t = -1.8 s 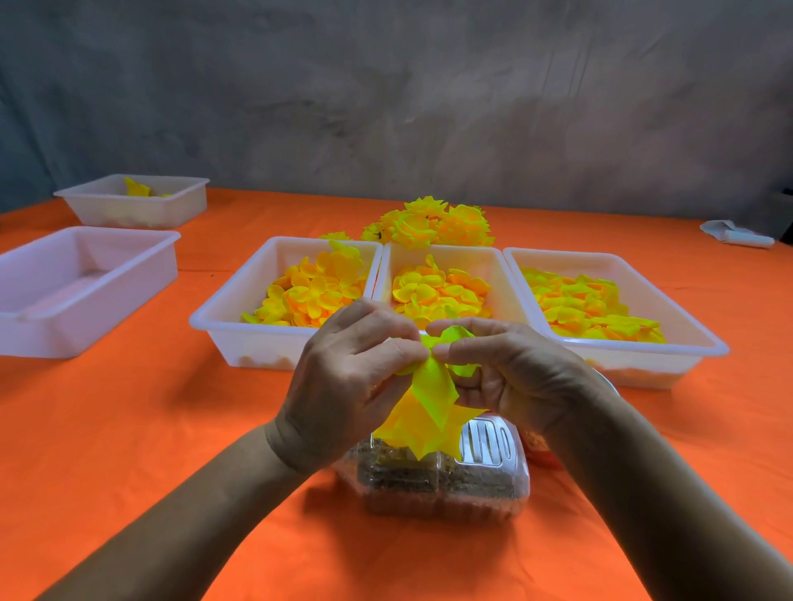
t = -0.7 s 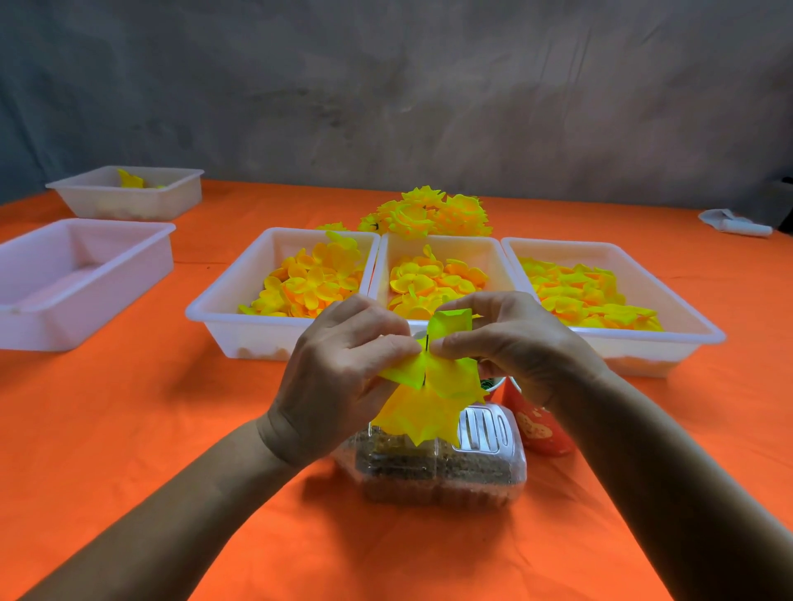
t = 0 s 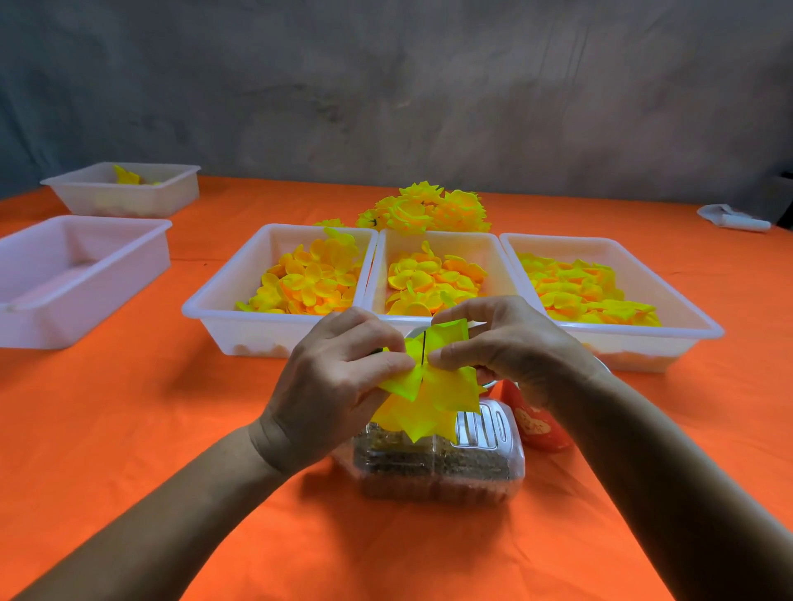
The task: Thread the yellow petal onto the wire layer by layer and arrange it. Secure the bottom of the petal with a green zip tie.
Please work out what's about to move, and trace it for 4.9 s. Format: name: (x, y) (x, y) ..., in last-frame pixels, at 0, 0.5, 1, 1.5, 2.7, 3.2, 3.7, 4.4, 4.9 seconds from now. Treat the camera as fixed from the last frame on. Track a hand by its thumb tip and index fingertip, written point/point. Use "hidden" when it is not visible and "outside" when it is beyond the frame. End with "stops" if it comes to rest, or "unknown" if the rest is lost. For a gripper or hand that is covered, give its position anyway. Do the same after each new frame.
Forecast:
yellow fabric flower: (429, 383) (427, 388) (425, 393) (425, 397) stops
left hand: (400, 351)/(403, 358) (395, 359)/(400, 365) (378, 384)/(399, 384) (430, 379)/(405, 386) (436, 378)/(417, 380) stops
right hand: (422, 361)/(422, 323) (423, 371)/(422, 332) (423, 382)/(422, 347) (418, 382)/(437, 327) (458, 360)/(456, 354) (538, 384)/(536, 372) (550, 378)/(552, 374) (561, 379)/(556, 363) (559, 377)/(546, 370)

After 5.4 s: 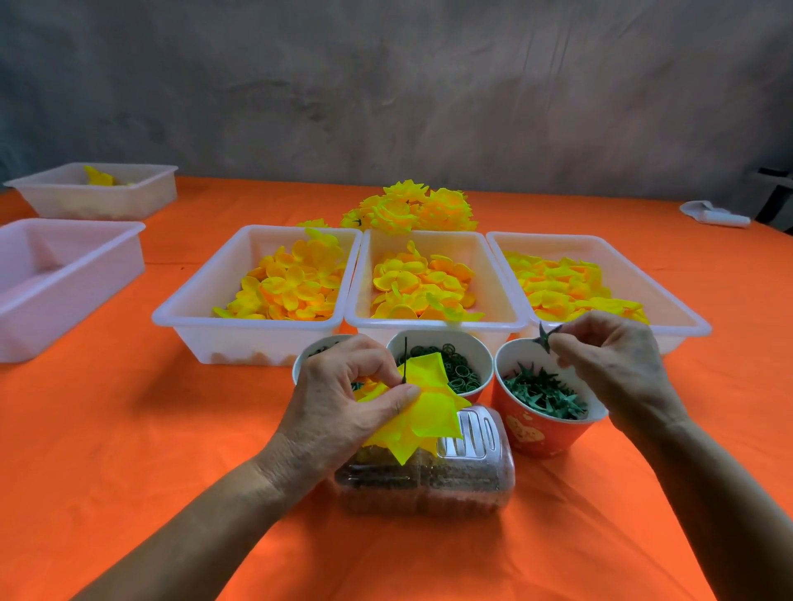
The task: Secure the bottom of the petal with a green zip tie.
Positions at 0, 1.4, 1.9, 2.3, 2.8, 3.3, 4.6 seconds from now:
green star-shaped plastic calyx: (545, 337) (409, 341) (408, 347) stops
left hand: (420, 386)/(401, 388) (421, 377)/(404, 362) (402, 332)/(404, 345) (405, 334)/(407, 342) (401, 332)/(405, 346) (401, 334)/(399, 348) (400, 341)/(401, 340)
right hand: (548, 340)/(548, 343) (426, 349)/(409, 325) (419, 354)/(400, 332) (416, 347)/(399, 339) (410, 340)/(395, 336) (413, 344)/(398, 338) (402, 349)/(394, 342)

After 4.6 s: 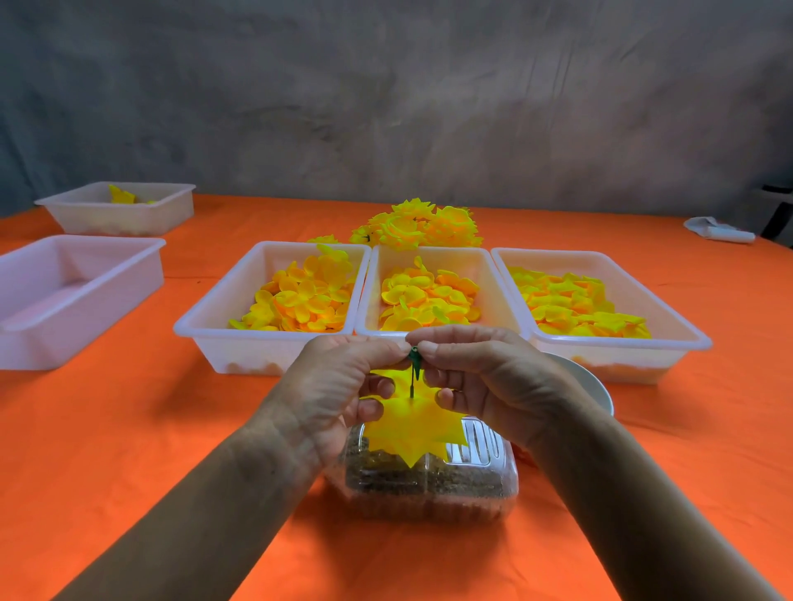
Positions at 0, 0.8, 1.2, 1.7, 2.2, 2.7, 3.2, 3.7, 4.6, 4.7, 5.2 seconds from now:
green star-shaped plastic calyx: (415, 358) (414, 355) (415, 352) (422, 341) (413, 345) (429, 331) (412, 351) stops
left hand: (408, 351)/(410, 351) (413, 344)/(416, 347) (418, 344)/(412, 341) (426, 339)/(420, 337) (408, 339)/(397, 328) (400, 345)/(402, 334) (412, 355)/(407, 339) (403, 347)/(402, 348) (403, 337)/(398, 344) (401, 340)/(397, 344) (394, 344)/(390, 349)
right hand: (411, 358)/(403, 351) (415, 358)/(408, 344) (416, 354)/(410, 339) (426, 343)/(424, 341) (423, 356)/(409, 334) (435, 327)/(432, 328) (424, 346)/(423, 347) (432, 343)/(432, 346) (419, 347)/(415, 348) (415, 348)/(412, 349) (420, 357)/(415, 346)

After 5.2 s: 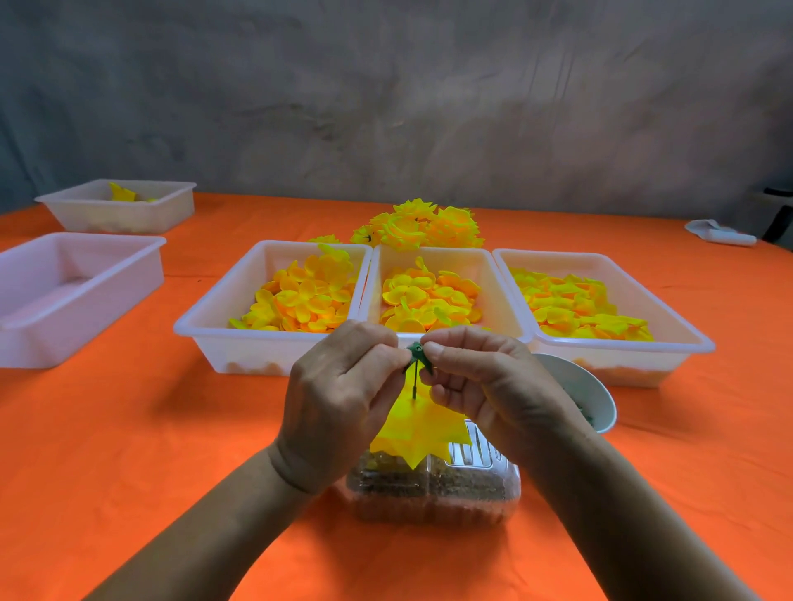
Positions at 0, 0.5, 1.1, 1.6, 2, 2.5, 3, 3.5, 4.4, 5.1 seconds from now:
green star-shaped plastic calyx: (418, 353) (418, 371) (411, 387) (408, 390) (415, 398) (414, 402) (413, 401) (411, 409) stops
left hand: (397, 345)/(393, 350) (398, 357)/(396, 363) (400, 381)/(398, 386) (404, 384)/(400, 378) (415, 389)/(413, 383) (410, 398)/(409, 388) (394, 384)/(397, 375) (411, 405)/(406, 398) (419, 381)/(415, 378) (426, 375)/(418, 380)
right hand: (424, 359)/(418, 348) (418, 369)/(412, 362) (408, 389)/(406, 384) (407, 391)/(408, 388) (405, 390)/(408, 388) (405, 393)/(409, 398) (426, 385)/(422, 379) (404, 399)/(408, 400) (393, 389)/(412, 402) (404, 406)/(397, 390)

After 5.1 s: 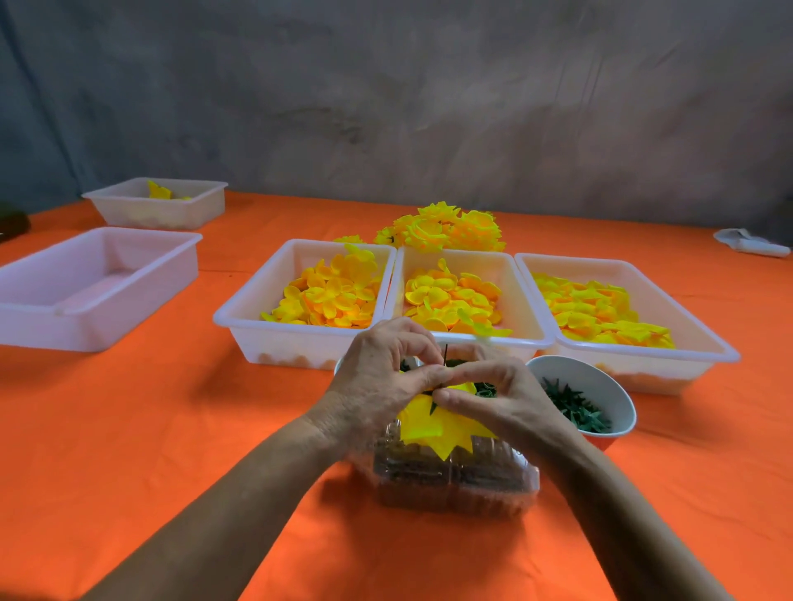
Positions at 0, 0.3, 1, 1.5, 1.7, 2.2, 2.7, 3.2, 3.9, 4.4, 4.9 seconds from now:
yellow fabric flower: (442, 415) (440, 415) (435, 412) (433, 407) (440, 412) (437, 410) (437, 415) (431, 411) (436, 371) (453, 327) (488, 296)
green star-shaped plastic calyx: (437, 401) (436, 403) (436, 401) (436, 400) (436, 399) (439, 393) (436, 398) (437, 397) (442, 351) (466, 310) hidden
left hand: (453, 370)/(446, 374) (461, 374)/(447, 378) (452, 371)/(445, 376) (449, 374)/(444, 376) (450, 382)/(443, 379) (441, 396)/(436, 386) (430, 380)/(430, 376) (388, 372)/(395, 375) (448, 409)/(434, 389) (448, 398)/(449, 394) (446, 399)/(446, 403)
right hand: (431, 399)/(424, 383) (429, 402)/(430, 395) (425, 377)/(441, 396) (427, 383)/(437, 401) (433, 399)/(428, 389) (437, 399)/(439, 397) (433, 395)/(434, 385) (427, 387)/(432, 390) (432, 332)/(434, 339) (455, 292)/(454, 302) (496, 298)/(495, 297)

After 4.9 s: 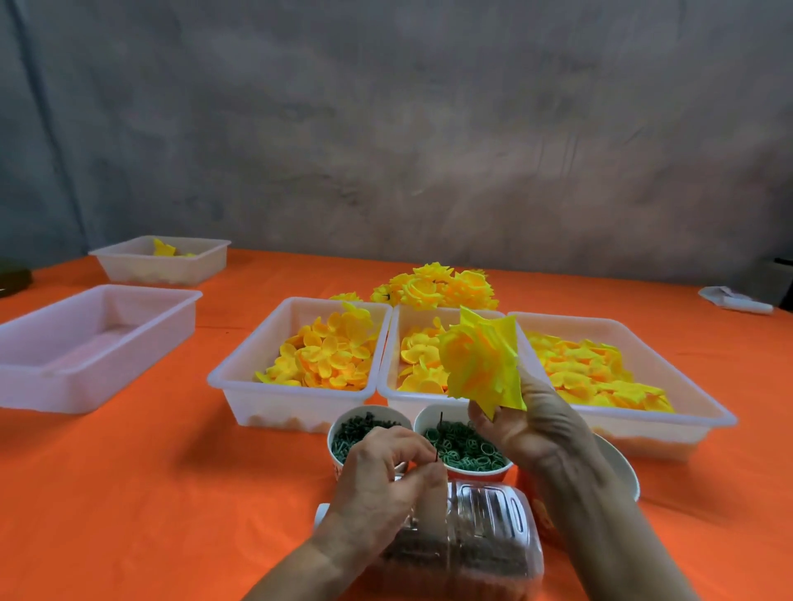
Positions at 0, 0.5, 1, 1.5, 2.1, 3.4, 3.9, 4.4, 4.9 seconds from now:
yellow fabric flower: (482, 361) (483, 366) (481, 345) (469, 353) (443, 355) (463, 349) (458, 357) (449, 355) (456, 360)
left hand: (442, 469)/(442, 474) (447, 475)/(442, 466) (465, 327)/(458, 346) (453, 330)/(452, 328) (434, 324)/(431, 310) (454, 306)/(442, 327) (449, 332)/(437, 317) (435, 336)/(427, 331) (449, 350)/(431, 339)
right hand: (490, 362)/(489, 362) (476, 385)/(478, 386) (478, 353)/(457, 345) (461, 354)/(453, 342) (437, 379)/(429, 368) (470, 374)/(460, 368) (459, 369)/(443, 368) (451, 381)/(441, 377) (453, 379)/(443, 367)

